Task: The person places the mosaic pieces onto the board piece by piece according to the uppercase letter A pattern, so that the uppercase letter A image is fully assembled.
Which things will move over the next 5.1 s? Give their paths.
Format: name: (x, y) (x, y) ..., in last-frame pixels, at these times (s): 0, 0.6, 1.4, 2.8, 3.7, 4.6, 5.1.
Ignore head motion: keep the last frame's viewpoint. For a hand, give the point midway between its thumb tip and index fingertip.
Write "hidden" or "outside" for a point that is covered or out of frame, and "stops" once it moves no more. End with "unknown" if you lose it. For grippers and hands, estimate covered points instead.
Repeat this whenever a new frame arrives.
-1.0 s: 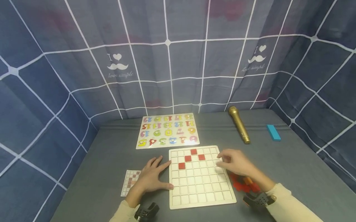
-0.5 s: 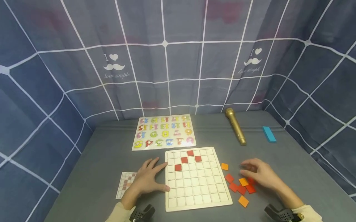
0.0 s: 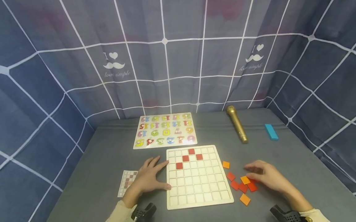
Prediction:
red square mosaic tile: (251, 178) (253, 178) (253, 178) (242, 171) (206, 169) (181, 172) (180, 173)
right hand: (245, 175) (254, 182) (255, 182) (244, 175) (207, 173) (182, 176) (180, 176)

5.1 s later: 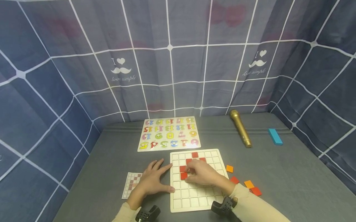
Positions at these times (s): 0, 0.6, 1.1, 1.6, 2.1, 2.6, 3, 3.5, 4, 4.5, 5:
red square mosaic tile: (256, 192) (256, 192) (256, 192) (256, 192) (256, 192) (256, 192) (255, 191) (256, 191) (257, 191) (255, 187) (243, 180)
right hand: (184, 179) (184, 179) (183, 179) (183, 179) (189, 175) (248, 177) (253, 190) (256, 195) (258, 196) (258, 192) (245, 184)

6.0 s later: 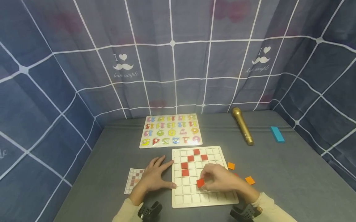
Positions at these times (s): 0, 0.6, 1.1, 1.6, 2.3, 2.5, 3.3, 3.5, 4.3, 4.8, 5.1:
red square mosaic tile: (200, 183) (189, 182) (187, 181) stops
right hand: (202, 187) (190, 185) (187, 184) (186, 185) (186, 185) (186, 185) (184, 183) (184, 183) (185, 184) (229, 175) (234, 179)

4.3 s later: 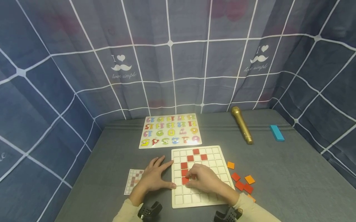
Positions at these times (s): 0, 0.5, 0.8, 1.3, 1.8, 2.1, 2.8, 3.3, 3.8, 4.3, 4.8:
red square mosaic tile: (235, 177) (235, 176) (235, 176) (240, 175) (241, 176) (233, 169) (213, 163) stops
right hand: (185, 184) (228, 174) (233, 178) (240, 179) (242, 180) (234, 172) (215, 165) stops

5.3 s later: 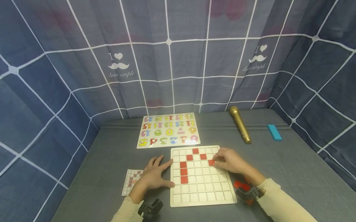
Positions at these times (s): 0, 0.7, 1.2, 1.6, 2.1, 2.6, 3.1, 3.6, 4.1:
red square mosaic tile: (238, 184) (238, 184) (238, 185) (239, 182) (239, 181) (237, 173) (227, 169) (221, 167) (217, 168)
right hand: (213, 164) (241, 170) (236, 190) (237, 185) (239, 187) (238, 178) (229, 173) (222, 172) (218, 172)

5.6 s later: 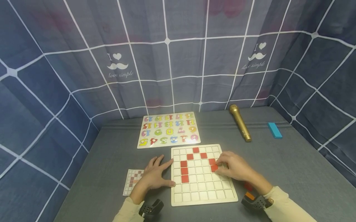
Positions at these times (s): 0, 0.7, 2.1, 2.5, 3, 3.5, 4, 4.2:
right hand: (216, 171) (215, 171) (243, 176) (246, 187) (249, 191) (250, 190) stops

